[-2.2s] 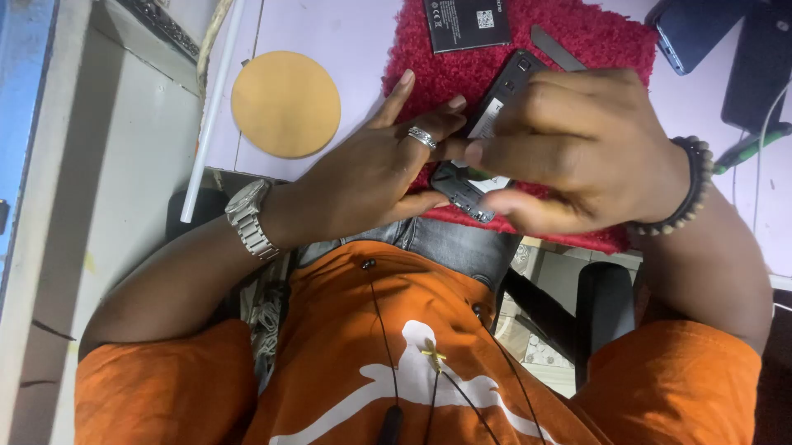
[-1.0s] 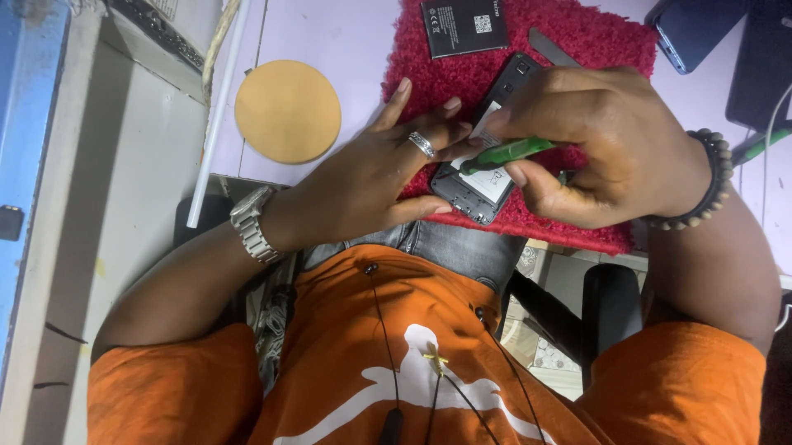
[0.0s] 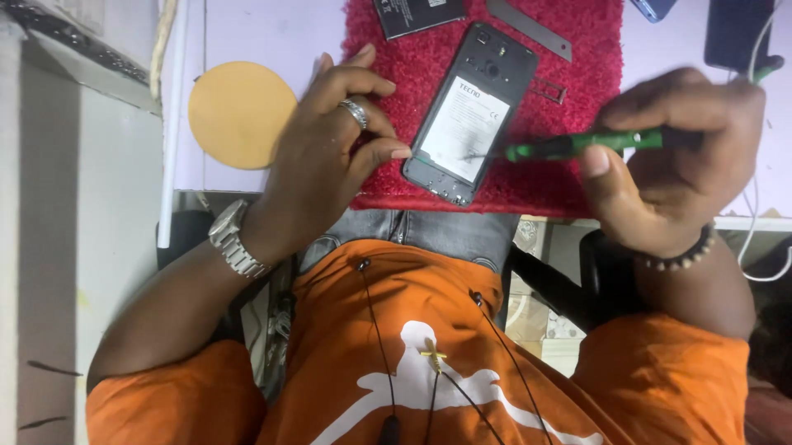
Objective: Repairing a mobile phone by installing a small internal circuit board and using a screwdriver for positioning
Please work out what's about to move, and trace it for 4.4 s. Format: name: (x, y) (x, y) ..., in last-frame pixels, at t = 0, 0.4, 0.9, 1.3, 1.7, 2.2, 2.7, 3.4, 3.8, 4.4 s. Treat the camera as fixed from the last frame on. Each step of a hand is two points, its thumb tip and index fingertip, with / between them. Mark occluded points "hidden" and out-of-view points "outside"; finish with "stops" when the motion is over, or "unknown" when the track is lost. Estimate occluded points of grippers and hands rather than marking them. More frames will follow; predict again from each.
green and black screwdriver: (540, 150) (554, 184) (520, 212) (516, 212) (497, 237) (490, 246) (491, 246) (462, 233) (467, 253) (558, 232)
black plastic cover strip: (438, 183) (438, 183) (438, 183) (438, 183) (438, 183) (438, 183) (438, 183) (454, 179) (455, 178) (437, 159)
left hand: (409, 146)/(391, 142) (399, 132)/(400, 121) (434, 202)/(459, 147) (436, 201)/(452, 151) (438, 203)/(457, 150) (442, 203)/(455, 151) (443, 200)/(447, 170) (442, 195)/(446, 167) (432, 181)/(447, 159) (406, 120)/(410, 82)
right hand: (598, 131)/(638, 116) (614, 171)/(645, 156) (559, 222)/(578, 217) (555, 223)/(565, 217) (529, 269)/(554, 298) (497, 277)/(530, 297) (512, 280)/(528, 295) (455, 263)/(469, 283) (468, 280)/(480, 297) (487, 228)/(492, 234)

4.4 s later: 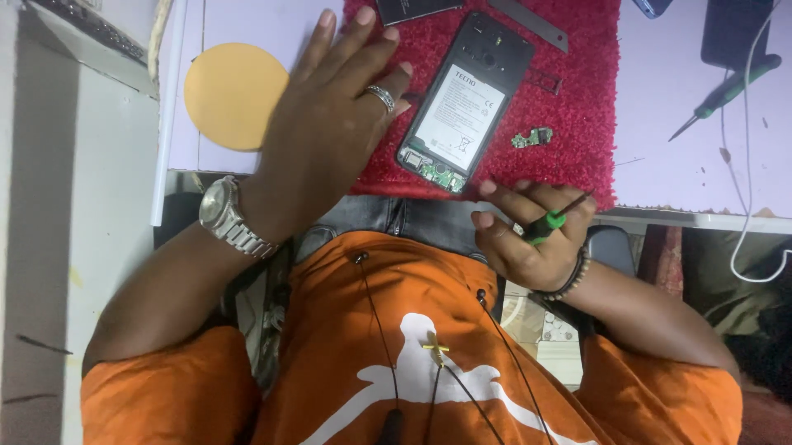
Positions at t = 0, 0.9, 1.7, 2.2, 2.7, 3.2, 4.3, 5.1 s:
green and black screwdriver: (552, 221) (580, 128) (536, 237) (572, 135) (509, 138) (521, 130) stops
black plastic cover strip: (432, 141) (396, 100) (396, 100) (396, 100) (396, 100) (396, 100) (385, 89) (387, 89)
left hand: (403, 106)/(408, 68) (435, 201)/(443, 148) (433, 199)/(443, 147) (409, 168)/(408, 93) (396, 145)/(381, 68) (359, 121)/(367, 69) (335, 107)/(359, 62) (358, 102)/(362, 60)
right hand: (482, 217)/(487, 222) (514, 200)/(513, 164) (475, 230)/(482, 237) (438, 218)/(482, 141) (432, 210)/(462, 157) (442, 206)/(460, 159) (447, 207)/(466, 164) (447, 205)/(472, 176)

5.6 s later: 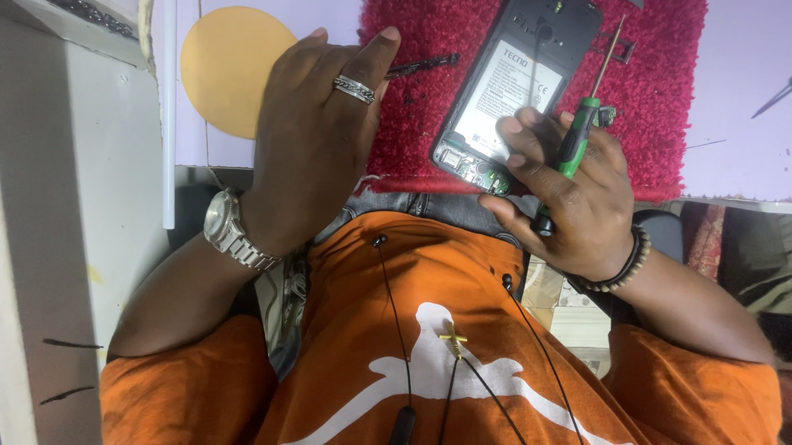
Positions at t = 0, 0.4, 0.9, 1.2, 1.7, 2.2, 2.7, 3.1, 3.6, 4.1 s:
green and black screwdriver: (587, 112) (588, 113) (586, 112) (585, 112) (589, 109) (587, 109) (623, 125) (685, 106) (684, 91) (678, 91)
opened black Tecno phone: (517, 89) (517, 89) (518, 88) (516, 88) (516, 91) (514, 93) (531, 93) (534, 97) (532, 93) (541, 86)
black plastic cover strip: (420, 66) (415, 71) (423, 94) (430, 109) (437, 116) (443, 119) (447, 120) (496, 130) (543, 130) (536, 135)
left hand: (379, 80)/(388, 34) (362, 73)/(384, 34) (380, 99)/(378, 52) (390, 107)/(383, 119) (393, 110)/(395, 76) (397, 114)/(404, 71) (399, 117)/(406, 75) (446, 120)/(463, 75) (490, 118)/(510, 67) (486, 130)/(503, 85)
right hand: (481, 198)/(513, 168) (482, 196)/(516, 167) (484, 196)/(513, 159) (485, 195)/(511, 163) (484, 194)/(513, 162) (480, 196)/(509, 157) (517, 190)/(541, 166) (582, 189)/(582, 150) (524, 213)/(610, 161) (521, 205)/(595, 160)

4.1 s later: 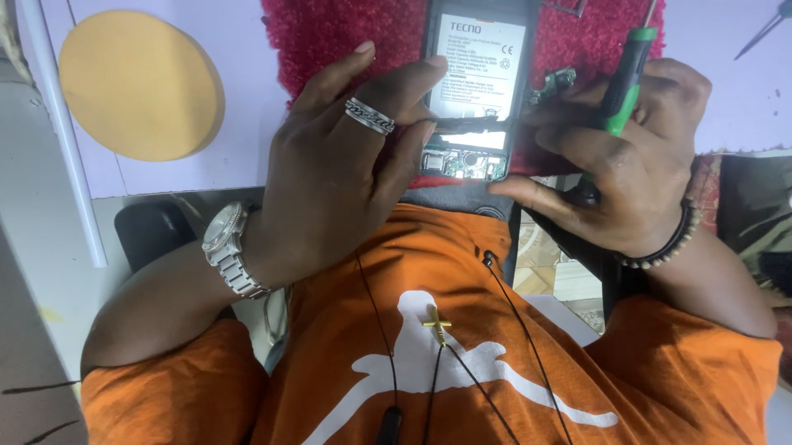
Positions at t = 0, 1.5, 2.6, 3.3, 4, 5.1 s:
green and black screwdriver: (636, 49) (644, 29) (624, 30) (600, 44) (595, 48) (593, 50)
black plastic cover strip: (469, 125) (478, 146) (480, 150) (478, 152) stops
left hand: (423, 120)/(428, 69) (457, 140)/(470, 95) (447, 132)/(469, 88) (445, 133)/(470, 95) (451, 139)/(465, 109) (448, 139)/(462, 99)
right hand: (479, 193)/(551, 137) (525, 148)/(538, 142) (535, 148)/(552, 139) (527, 155)/(535, 154) (523, 156)/(530, 152) (522, 158)/(525, 158)

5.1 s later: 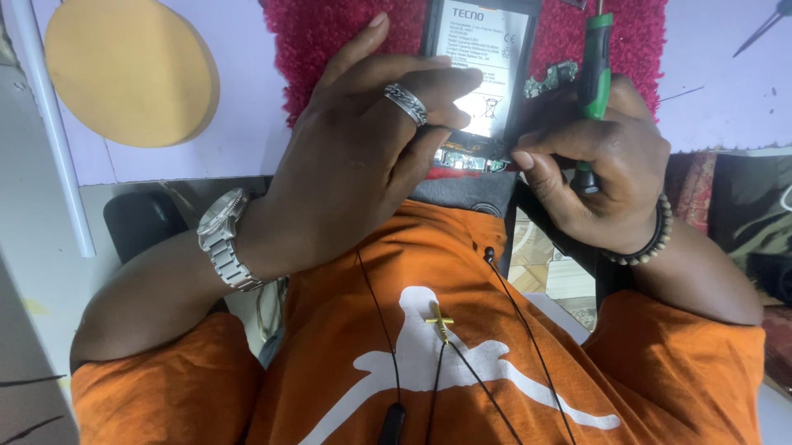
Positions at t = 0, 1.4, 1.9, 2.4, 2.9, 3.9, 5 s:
green and black screwdriver: (598, 40) (635, 30) (640, 35) (637, 26) (627, 22) stops
left hand: (450, 129)/(465, 87) (461, 131)/(469, 84) (450, 133)/(464, 97) (443, 120)/(456, 102) (443, 122)/(458, 99) (444, 123)/(458, 94) (448, 123)/(456, 93)
right hand: (524, 150)/(527, 150) (528, 147)/(533, 138) (516, 149)/(528, 146) (531, 146)/(550, 134) (522, 138)/(536, 134) stops

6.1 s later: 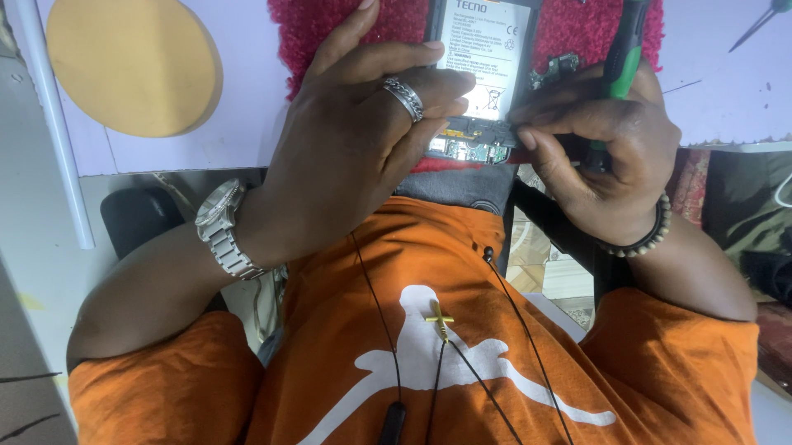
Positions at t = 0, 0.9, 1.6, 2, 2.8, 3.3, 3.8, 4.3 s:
green and black screwdriver: (631, 20) (629, 18) (786, 11) (716, 6) (675, 9) (686, 8) outside outside
left hand: (448, 116)/(462, 80) (449, 113)/(461, 80) (448, 113)/(463, 76) (443, 113)/(453, 100) stops
right hand: (524, 125)/(547, 126) (523, 124)/(543, 128) (647, 92)/(669, 85) (580, 79)/(628, 46) (564, 85)/(591, 48) (561, 85)/(607, 44) (542, 94)/(614, 33) (547, 96)/(617, 25)

